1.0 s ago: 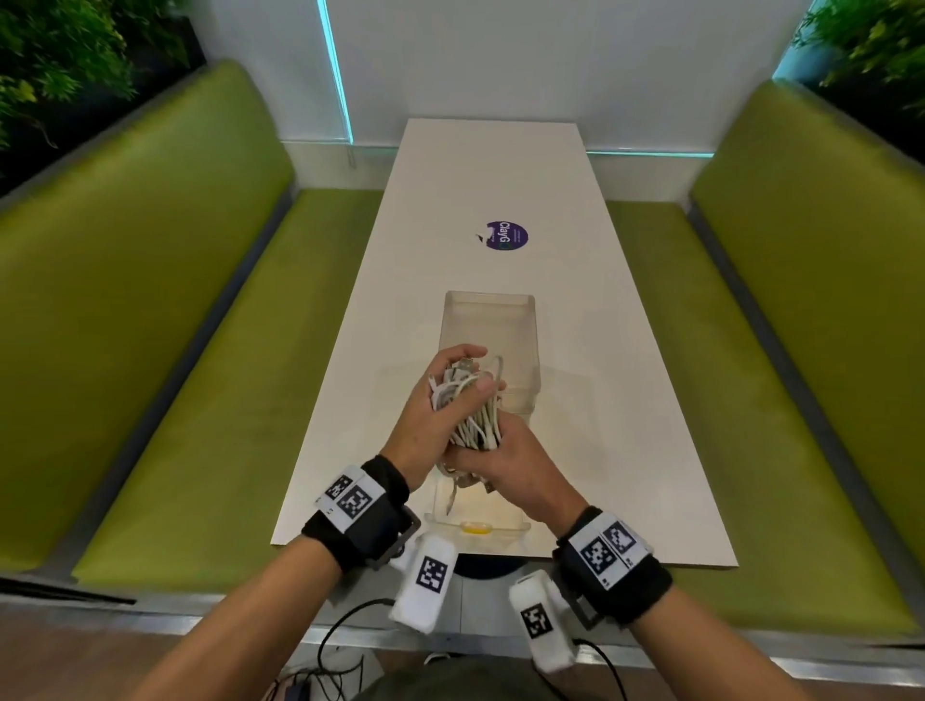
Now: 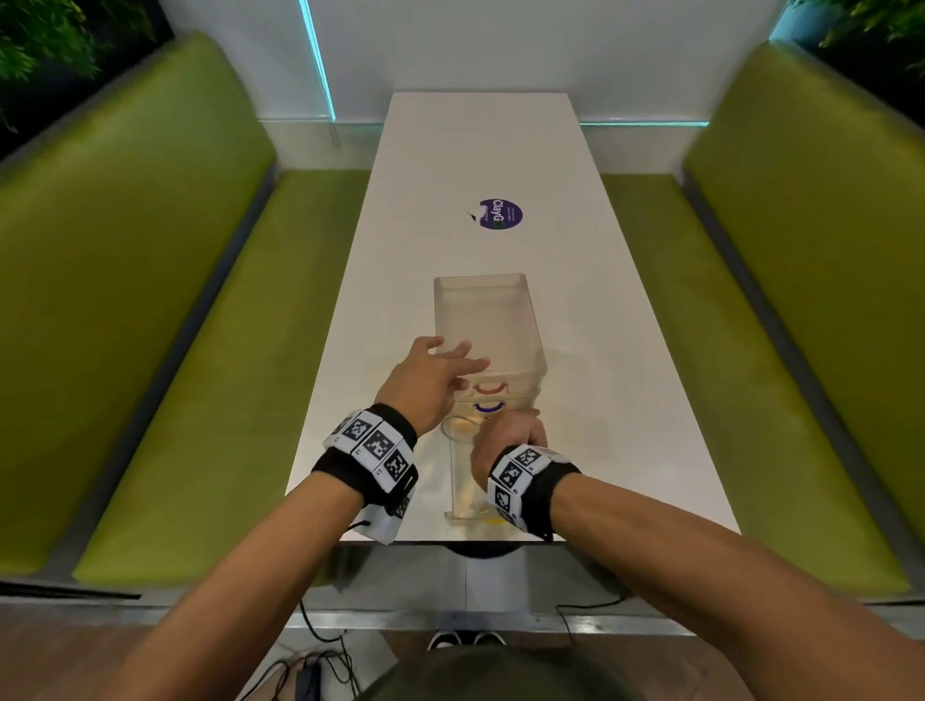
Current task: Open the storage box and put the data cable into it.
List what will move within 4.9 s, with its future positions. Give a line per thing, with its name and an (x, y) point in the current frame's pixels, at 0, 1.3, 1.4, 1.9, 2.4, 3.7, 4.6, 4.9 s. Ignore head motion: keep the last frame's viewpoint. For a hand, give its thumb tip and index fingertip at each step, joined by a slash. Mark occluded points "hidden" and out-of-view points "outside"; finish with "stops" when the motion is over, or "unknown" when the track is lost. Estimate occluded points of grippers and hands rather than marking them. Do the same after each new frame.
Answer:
bundle of white data cables: (468, 429) (474, 435) (475, 434) (481, 428) (498, 420) (492, 419) (477, 426) (471, 427)
clear drawer with yellow handle: (474, 474) (474, 474) (474, 474) (474, 474) (493, 444) (489, 436) (481, 430) (477, 431)
left hand: (447, 376)/(484, 357) (443, 370)/(475, 347) (442, 371)/(474, 348) (441, 367)/(473, 344) stops
right hand: (509, 458)/(513, 427) (470, 485)/(482, 438) (481, 475)/(477, 422) (471, 482)/(453, 414) (464, 436)/(461, 425) (449, 467)/(456, 419) (539, 452)/(520, 439) (493, 446)/(492, 449)

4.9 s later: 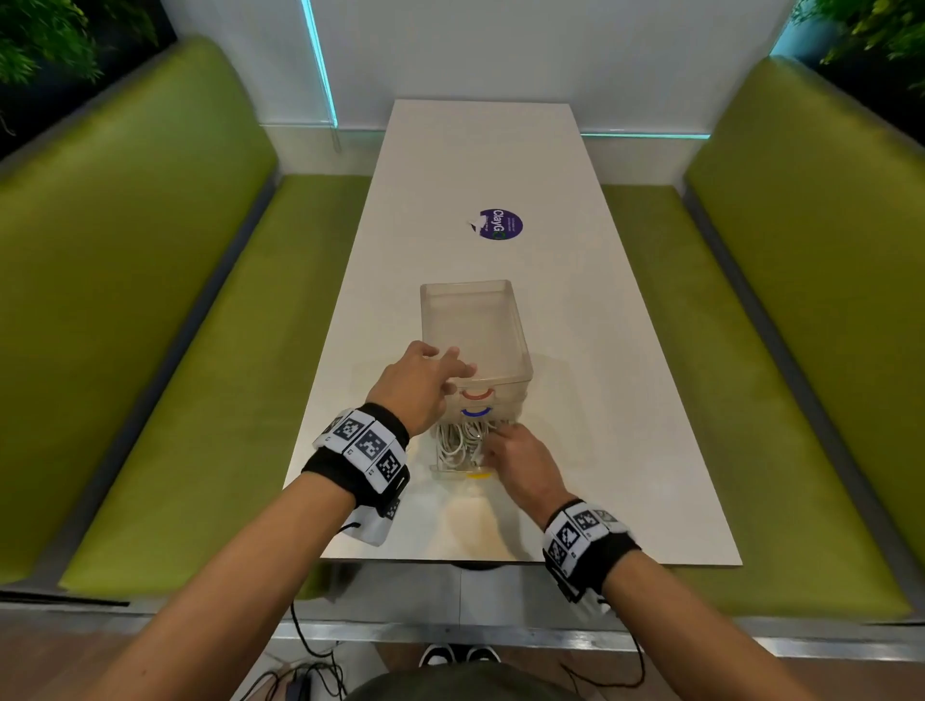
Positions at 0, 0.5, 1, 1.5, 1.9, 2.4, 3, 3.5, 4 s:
clear drawer with yellow handle: (471, 451) (470, 453) (470, 442) (471, 430) stops
right hand: (489, 462)/(487, 465) (492, 476)/(481, 466) (486, 479)/(485, 469) (490, 460)/(484, 433) (494, 468)/(482, 441) (486, 463)/(467, 437) (496, 485)/(487, 454) (489, 468)/(483, 454) (492, 493)/(479, 454)

